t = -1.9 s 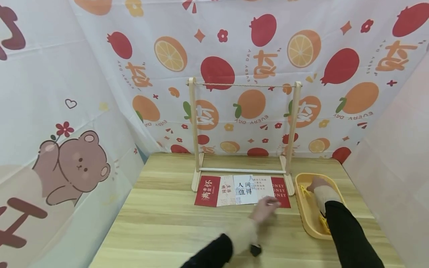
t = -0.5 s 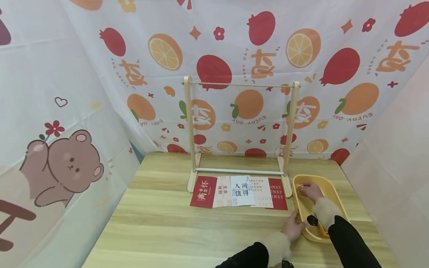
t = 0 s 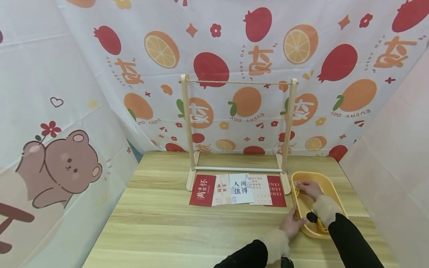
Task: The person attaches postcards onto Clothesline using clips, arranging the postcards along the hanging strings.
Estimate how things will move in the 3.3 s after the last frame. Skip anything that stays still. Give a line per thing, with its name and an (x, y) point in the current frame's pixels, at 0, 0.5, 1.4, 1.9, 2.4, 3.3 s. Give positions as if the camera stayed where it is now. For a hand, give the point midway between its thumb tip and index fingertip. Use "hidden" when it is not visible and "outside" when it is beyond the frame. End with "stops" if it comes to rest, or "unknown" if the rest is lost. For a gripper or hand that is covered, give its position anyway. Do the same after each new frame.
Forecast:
red postcard with white Chinese characters: (202, 190) (202, 190) (206, 192) (204, 187) (202, 148) (197, 106)
yellow clip: (298, 190) (302, 190) (302, 189) (303, 189) (265, 138) (196, 73)
left hand: (291, 214) (292, 213) (200, 184) (198, 173) (183, 131) (169, 92)
right hand: (287, 185) (291, 184) (292, 181) (291, 180) (254, 131) (188, 59)

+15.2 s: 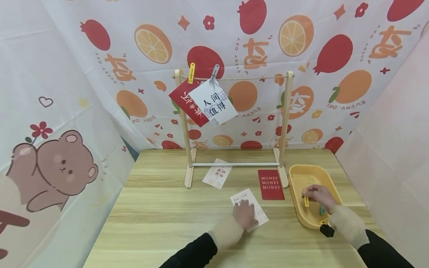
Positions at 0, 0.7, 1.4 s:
cream GOOD LUCK postcard: (249, 209) (241, 183) (233, 107)
yellow clip: (306, 199) (306, 170) (240, 67)
left hand: (241, 216) (229, 174) (211, 94)
right hand: (292, 193) (294, 160) (229, 54)

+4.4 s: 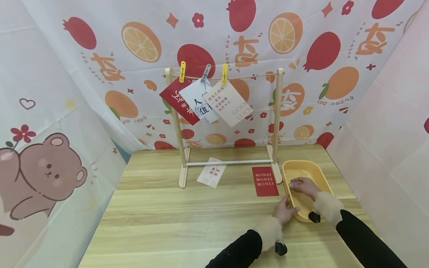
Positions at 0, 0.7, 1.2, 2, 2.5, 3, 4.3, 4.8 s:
red MONEY postcard: (265, 181) (265, 181) (265, 201) (256, 172) (244, 105) (247, 104) stops
blue clip: (292, 185) (293, 187) (296, 188) (292, 154) (259, 65) (251, 70) (247, 75) (247, 75)
left hand: (284, 202) (274, 196) (262, 215) (237, 162) (220, 93) (225, 91) (269, 184) (285, 201)
right hand: (280, 184) (282, 179) (284, 180) (282, 147) (250, 52) (241, 56) (298, 194) (310, 213)

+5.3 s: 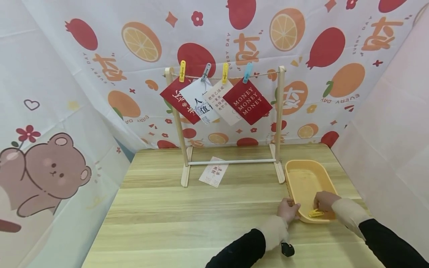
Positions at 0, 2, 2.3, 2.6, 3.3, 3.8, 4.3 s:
pale pink postcard with red characters: (214, 172) (230, 197) (233, 199) (237, 201) (271, 109) (272, 101) hidden
yellow clip: (316, 213) (308, 196) (308, 192) (311, 184) (298, 70) (271, 63) hidden
left hand: (288, 204) (226, 203) (214, 194) (216, 189) (244, 101) (245, 91) unknown
right hand: (309, 211) (295, 192) (296, 188) (299, 184) (288, 65) (260, 56) unknown

